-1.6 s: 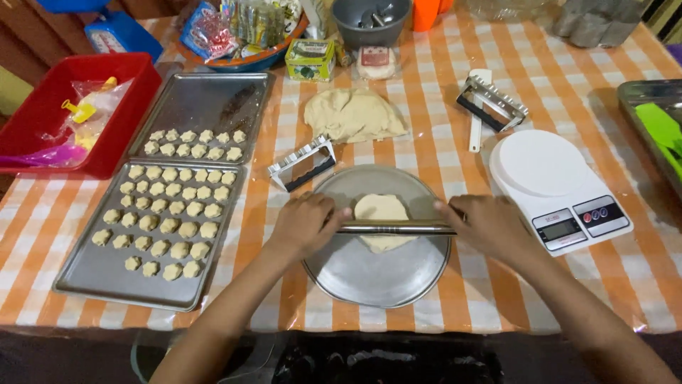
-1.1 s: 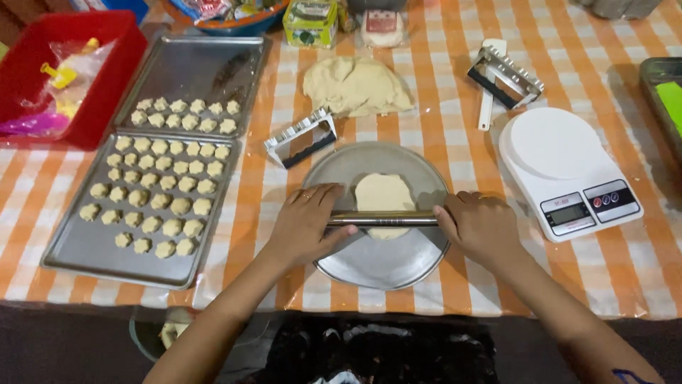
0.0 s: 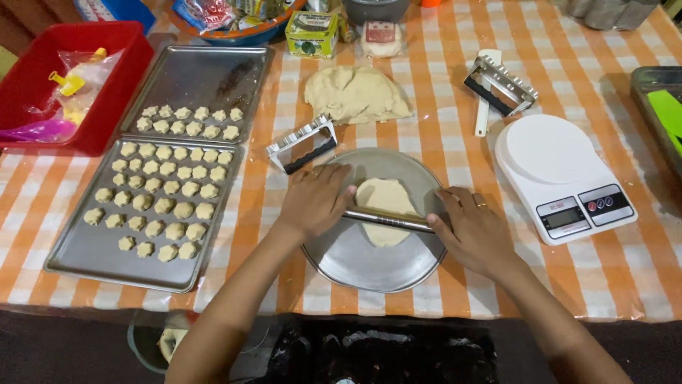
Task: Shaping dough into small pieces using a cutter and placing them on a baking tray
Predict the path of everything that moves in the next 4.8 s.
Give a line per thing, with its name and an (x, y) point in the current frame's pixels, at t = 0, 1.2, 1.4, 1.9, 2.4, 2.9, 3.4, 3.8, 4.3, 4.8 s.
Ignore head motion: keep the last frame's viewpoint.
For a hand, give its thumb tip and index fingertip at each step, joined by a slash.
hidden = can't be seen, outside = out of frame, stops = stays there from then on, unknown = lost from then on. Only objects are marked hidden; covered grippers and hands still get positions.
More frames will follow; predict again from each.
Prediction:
steel rolling pin: (389, 219) (400, 193) (404, 191) (392, 195) (378, 204) (376, 208) (373, 211) (363, 212) (355, 218) (356, 217)
left hand: (351, 188)/(348, 169) (368, 126)/(373, 126) (373, 119)/(376, 120) (370, 124)/(377, 123) (358, 145)/(369, 136) (346, 157)/(363, 141) (371, 141)/(381, 135) (369, 150)/(374, 142) (352, 166)/(369, 148) (358, 162)/(368, 145)
right hand: (425, 212)/(438, 195) (458, 185)/(453, 191) (466, 177)/(463, 184) (441, 196)/(441, 191) (391, 252)/(413, 206) (422, 257)/(402, 246) (411, 244)/(393, 223) (386, 264)/(373, 243) (355, 291)/(345, 276) (366, 281)/(362, 262)

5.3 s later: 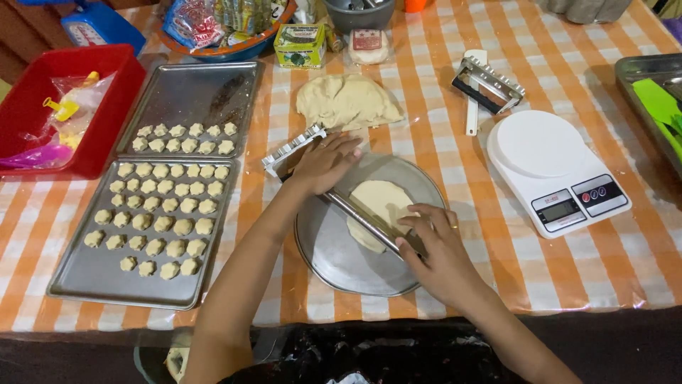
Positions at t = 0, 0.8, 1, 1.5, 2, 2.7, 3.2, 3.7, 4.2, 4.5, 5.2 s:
steel rolling pin: (363, 220) (373, 220) (374, 218) (376, 209) (392, 209) (387, 201) (391, 194) (402, 195) (385, 199) (382, 208) (381, 214)
left hand: (360, 150)/(363, 141) (345, 144)/(353, 143) (350, 154)/(361, 152) (364, 144)/(357, 158) (370, 121)/(362, 150) (373, 142)/(366, 154) (379, 122)/(383, 139) (380, 110)/(385, 125) (369, 125)/(373, 143) (365, 153)/(373, 153) (360, 186)/(369, 158)
right hand: (402, 241)/(400, 224) (413, 228)/(424, 199) (391, 249)/(401, 207) (404, 220)/(421, 192) (432, 189)/(441, 181) (403, 210)/(425, 188) (428, 181)/(432, 185) (452, 165)/(455, 166) (416, 200)/(426, 188) (392, 238)/(416, 199) (396, 248)/(415, 211)

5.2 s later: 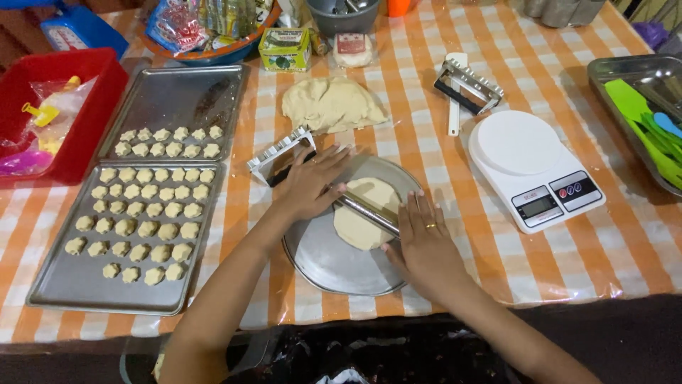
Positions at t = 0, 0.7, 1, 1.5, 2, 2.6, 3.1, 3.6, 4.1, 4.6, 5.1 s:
steel rolling pin: (369, 212) (365, 214) (360, 217) stops
left hand: (348, 185)/(356, 157) (347, 164)/(353, 149) (352, 174)/(347, 155) (339, 182)/(343, 166) (335, 182)/(337, 172) stops
right hand: (384, 245)/(402, 208) (379, 240)/(391, 200) (374, 253)/(383, 210) (373, 261)/(369, 220) (379, 255)/(371, 227) stops

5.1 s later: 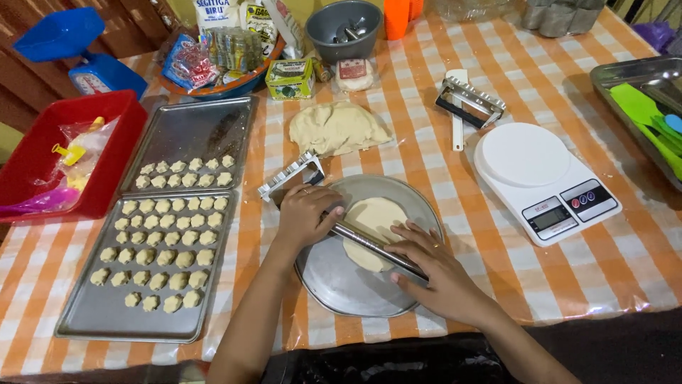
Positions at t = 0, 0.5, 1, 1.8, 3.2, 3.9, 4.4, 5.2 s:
steel rolling pin: (367, 242) (366, 243) (366, 243) (368, 243) (370, 241) (392, 228) (383, 219) (400, 210)
left hand: (342, 207)/(342, 200) (342, 208)/(342, 201) (341, 207)/(342, 202) (342, 207)/(342, 202) (346, 184)/(338, 199) (357, 148)/(359, 160) (364, 162)/(363, 175) (380, 143)/(385, 148)
right hand: (392, 276)/(381, 249) (392, 276)/(382, 250) (393, 276)/(383, 252) (394, 276)/(384, 251) (398, 256)/(409, 224) (424, 211)/(429, 193) (403, 255)/(407, 215) (443, 203)/(441, 198)

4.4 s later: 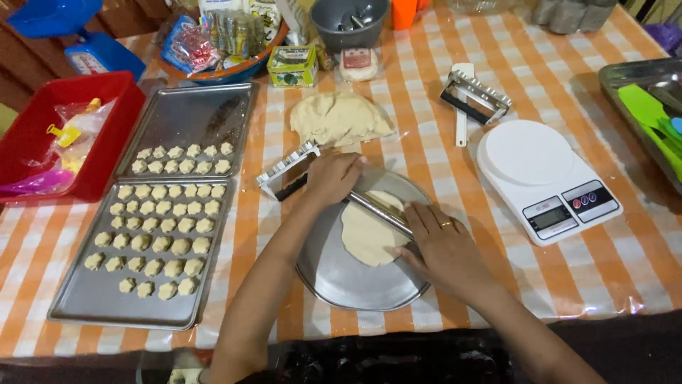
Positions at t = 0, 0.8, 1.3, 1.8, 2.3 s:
steel rolling pin: (380, 214) (398, 206) (381, 207) (371, 216) (372, 221)
left hand: (363, 156)/(362, 169) (380, 137)/(385, 142) (372, 144)/(373, 148) (354, 166)/(368, 159) (359, 160)/(360, 172)
right hand: (399, 250)/(404, 211) (441, 199)/(439, 194) (404, 227)/(417, 206) (371, 265)/(400, 221) (384, 261)/(396, 214)

